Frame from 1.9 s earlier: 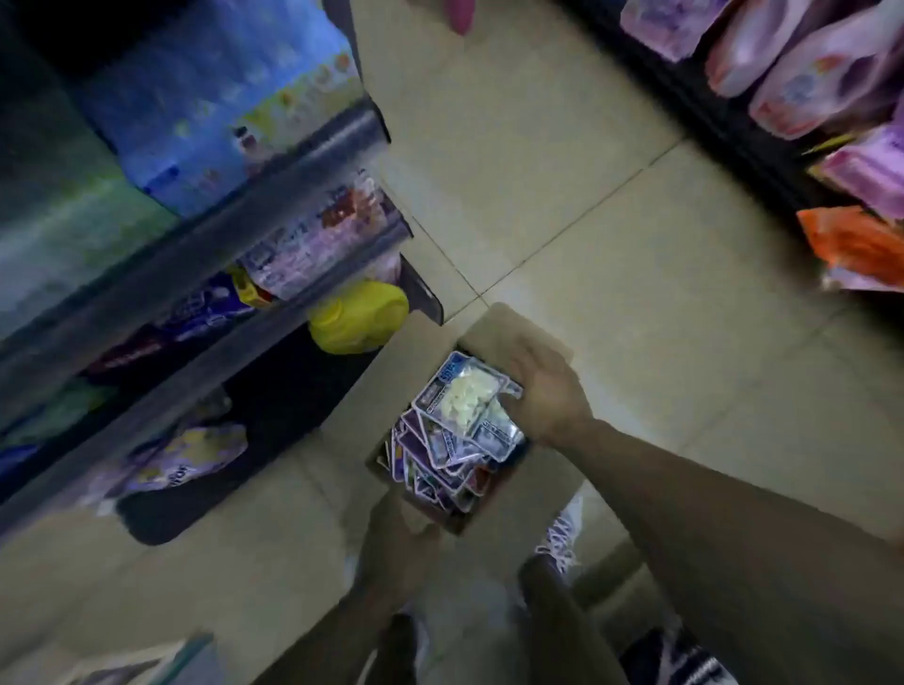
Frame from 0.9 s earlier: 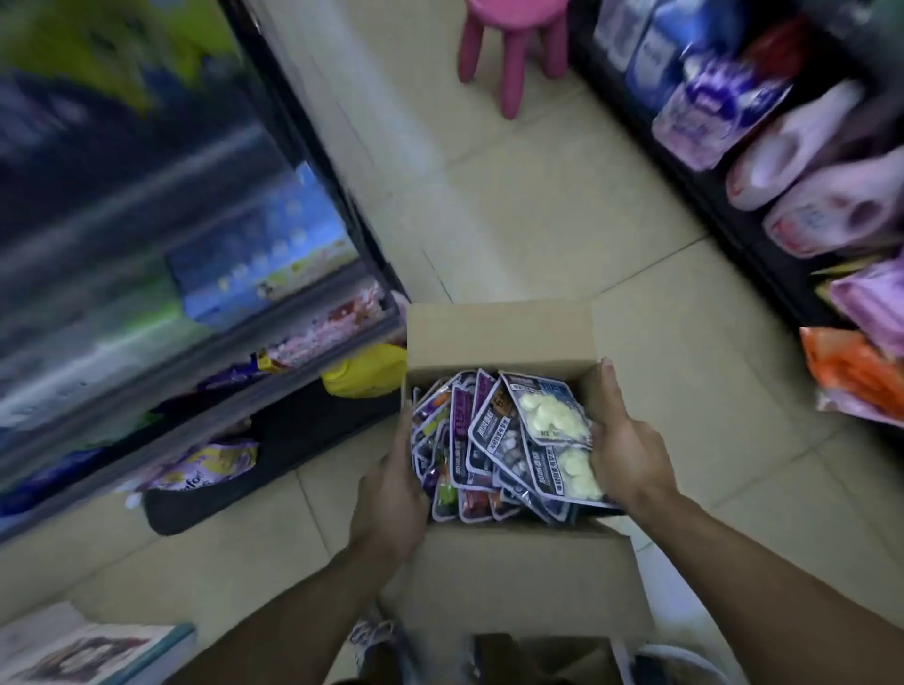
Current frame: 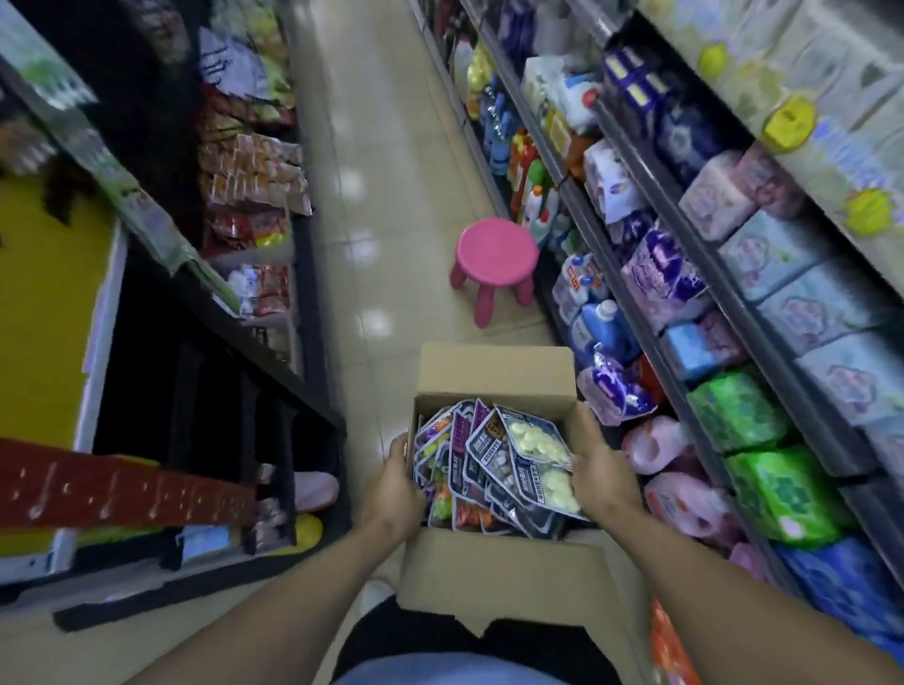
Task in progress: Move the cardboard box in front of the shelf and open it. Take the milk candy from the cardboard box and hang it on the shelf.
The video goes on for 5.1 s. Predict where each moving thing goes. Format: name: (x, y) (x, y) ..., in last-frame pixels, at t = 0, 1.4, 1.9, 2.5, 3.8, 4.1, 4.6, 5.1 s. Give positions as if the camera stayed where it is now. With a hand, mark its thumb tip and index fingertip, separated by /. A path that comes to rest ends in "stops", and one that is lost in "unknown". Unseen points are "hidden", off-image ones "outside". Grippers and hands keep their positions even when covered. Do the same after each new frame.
cardboard box: (497, 477) (392, 177) (335, 171) (343, 185) (354, 270) (341, 269) (343, 270) (336, 265)
milk candy pack with blue label: (535, 438) (535, 438) (535, 438) (535, 438) (535, 438) (535, 438) (535, 438) (318, 254)
milk candy pack with blue label: (551, 487) (551, 487) (551, 487) (551, 487) (551, 487) (551, 487) (551, 487) (334, 247)
left hand: (430, 477)/(422, 442) (361, 185)/(333, 188) (311, 200)/(286, 199) (354, 203)/(336, 214) (362, 289)/(349, 295) (350, 288)/(337, 293) (365, 283)/(367, 292) (358, 277)/(356, 282)
right hand: (585, 460)/(589, 399) (417, 120)/(392, 109) (348, 108)/(320, 97) (326, 146)/(303, 149) (340, 241)/(327, 244) (331, 239)/(318, 242) (357, 250)/(326, 251) (341, 237)/(317, 247)

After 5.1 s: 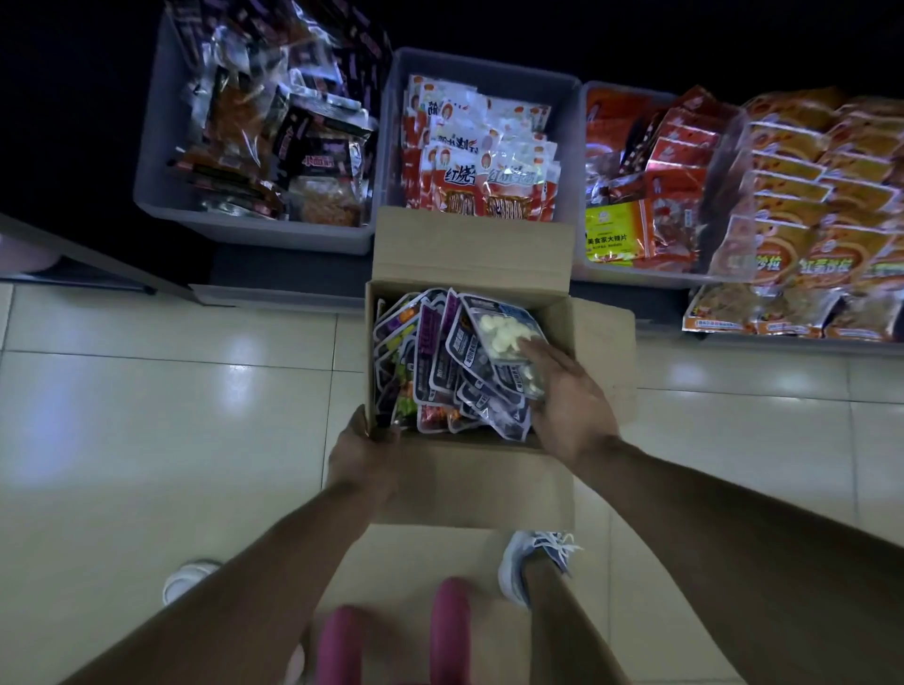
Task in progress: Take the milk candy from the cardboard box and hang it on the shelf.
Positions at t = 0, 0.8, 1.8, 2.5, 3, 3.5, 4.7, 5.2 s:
milk candy pack with blue label: (504, 332) (439, 374) (482, 339) (453, 329) (488, 316) (436, 414) (510, 396) (542, 387)
milk candy pack with blue label: (517, 377) hidden (521, 443) (440, 450) (436, 417) (429, 350) (463, 394) (491, 359)
milk candy pack with blue label: hidden hidden hidden hidden hidden hidden (525, 339) (592, 331)
gummy candy pack with orange label: (472, 350) hidden (450, 361) (401, 344) (387, 344) (384, 348) hidden hidden
stack of purple-label candy packs: (444, 346) (467, 336) (459, 325) (430, 300) (407, 306) (419, 311) (434, 343) (448, 334)
left hand: (391, 422)/(390, 412) (489, 367)/(472, 379) (508, 375)/(463, 373) (422, 375)/(420, 352) (390, 352)/(389, 347) (392, 355)/(394, 354) (410, 366)/(422, 343) (422, 337)/(425, 342)
right hand: (542, 401)/(526, 333) (517, 431)/(485, 393) (515, 391)/(494, 376) (453, 389)/(470, 351) (504, 359)/(514, 328) (448, 419)/(468, 384) (511, 385)/(519, 345) (564, 378)/(564, 349)

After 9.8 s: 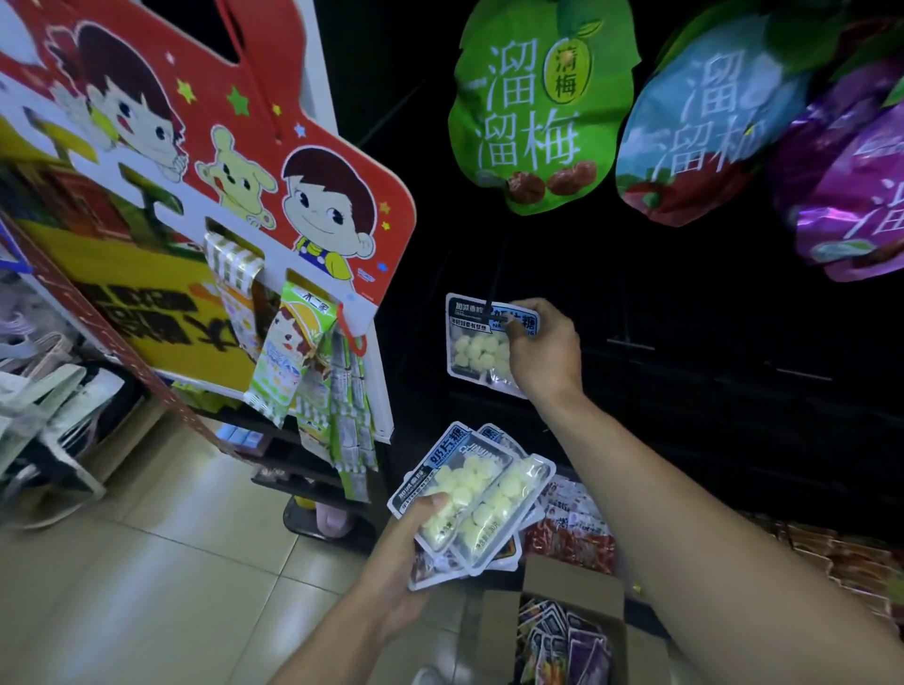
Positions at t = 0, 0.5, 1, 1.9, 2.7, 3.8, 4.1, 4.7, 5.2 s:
milk candy pack with blue label: (490, 345) (497, 277) stops
milk candy pack with blue label: (449, 483) (445, 478) (497, 447) (518, 395) (491, 346) (503, 285) stops
milk candy pack with blue label: (500, 508) (495, 505) (539, 509) (503, 529) (528, 525) (520, 501) (555, 494) (546, 439) (488, 342)
gummy candy pack with orange label: (455, 565) (452, 558) (495, 541) (449, 574) (462, 554) (465, 539) (504, 541) (507, 571) (494, 560)
stack of purple-label candy packs: hidden hidden hidden (456, 548) (475, 509) hidden hidden (541, 547) (527, 535)
left hand: (453, 506)/(468, 500) (448, 504)/(457, 491) (510, 472)/(489, 448) (494, 549)/(426, 470) (513, 540)/(427, 435) (508, 515)/(428, 436) (552, 510)/(477, 439) (535, 560)/(456, 511) (514, 563)/(469, 516)
right hand: (513, 312)/(508, 312) (496, 305)/(550, 267) (519, 474)/(535, 424) (534, 428)/(526, 405) (508, 331)/(503, 329) (514, 395)/(520, 389) (562, 470)/(576, 461) (562, 418)/(553, 413) (505, 326)/(508, 315)

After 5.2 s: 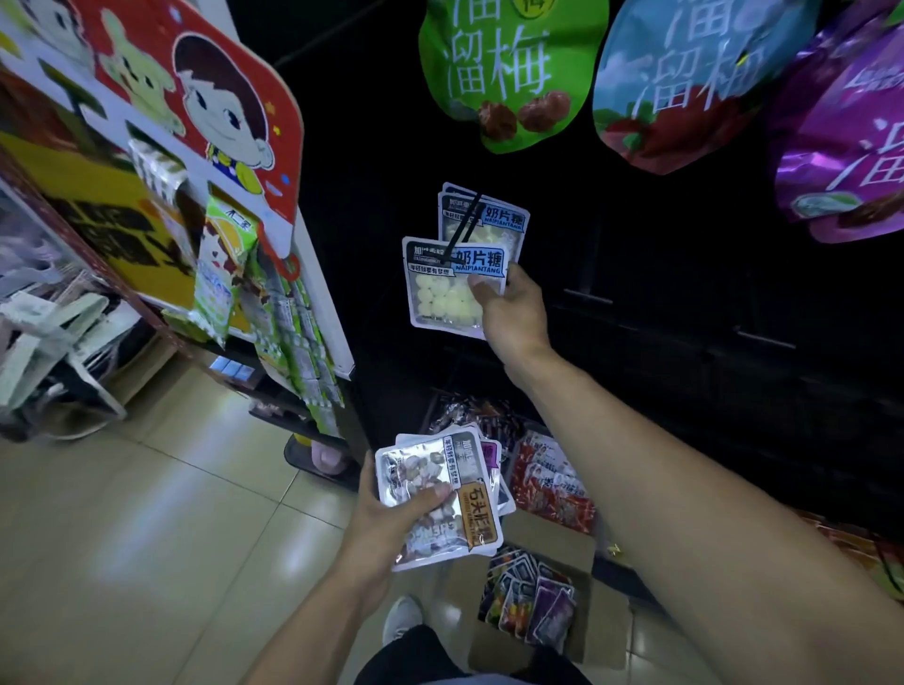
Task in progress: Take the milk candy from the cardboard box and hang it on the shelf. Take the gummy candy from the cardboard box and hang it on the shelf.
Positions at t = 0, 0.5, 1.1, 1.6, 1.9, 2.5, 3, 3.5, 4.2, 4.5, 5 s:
milk candy pack with blue label: (455, 288) (452, 299) (453, 296) (462, 285) (479, 241) stops
gummy candy pack with orange label: (438, 497) (434, 489) (430, 467) (427, 463) (423, 472) (468, 449) (563, 469) (593, 443) (569, 322) stops
stack of purple-label candy packs: (473, 477) (468, 470) (468, 449) (467, 443) (465, 450) (497, 419) (520, 450) (525, 497) (469, 466) (465, 456) (479, 434)
left hand: (453, 500)/(422, 456) (447, 489)/(421, 453) (444, 466)/(419, 435) (441, 462)/(419, 427) (435, 473)/(415, 429) (487, 452)/(432, 402) (554, 467)/(509, 412) (558, 491)/(479, 419) (480, 471)/(433, 431) (471, 459)/(431, 417) (481, 433)/(461, 396)
right hand: (470, 272)/(479, 262) (471, 286)/(469, 272) (475, 285)/(471, 273) (484, 272)/(482, 266) (498, 234)/(497, 247) (479, 446)/(517, 425) (600, 456)/(593, 462) (614, 455)/(617, 438) (604, 288)/(589, 286) (604, 301)/(593, 295) (608, 308)/(599, 300)

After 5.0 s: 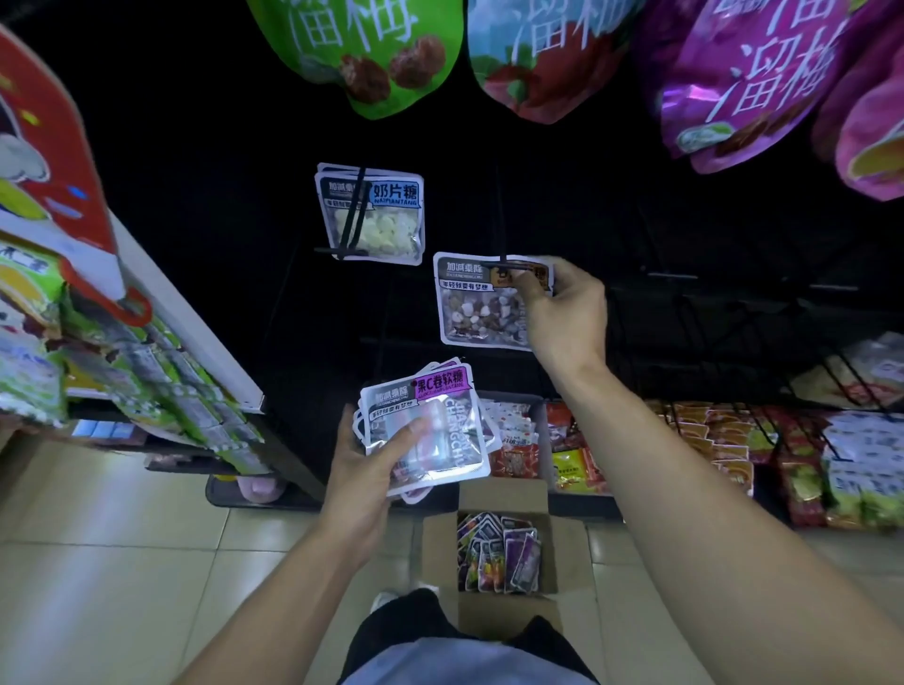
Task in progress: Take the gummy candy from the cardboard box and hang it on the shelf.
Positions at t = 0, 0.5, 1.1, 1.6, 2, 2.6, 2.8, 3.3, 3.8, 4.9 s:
gummy candy pack with orange label: (492, 301) (492, 297) (490, 303) (491, 305) (490, 304) (490, 297) (497, 296) (501, 294) (509, 289) (508, 199)
stack of purple-label candy packs: (425, 431) (426, 423) (419, 436) (415, 432) (406, 431) (417, 435) (431, 431) (478, 436) (466, 415) (468, 386)
left hand: (427, 431)/(395, 395) (429, 424)/(405, 386) (423, 437)/(391, 388) (419, 432)/(388, 385) (413, 433)/(387, 383) (427, 435)/(388, 386) (446, 428)/(400, 390) (490, 439)/(453, 405) (475, 419)/(427, 375) (484, 389)/(435, 358)
right hand: (525, 271)/(514, 265) (529, 268)/(519, 263) (524, 269)/(516, 268) (527, 267)/(522, 267) (525, 266)/(518, 266) (524, 271)/(506, 255) (519, 269)/(508, 259) (499, 271)/(499, 267) (514, 256)/(508, 252) (502, 342)/(513, 349)

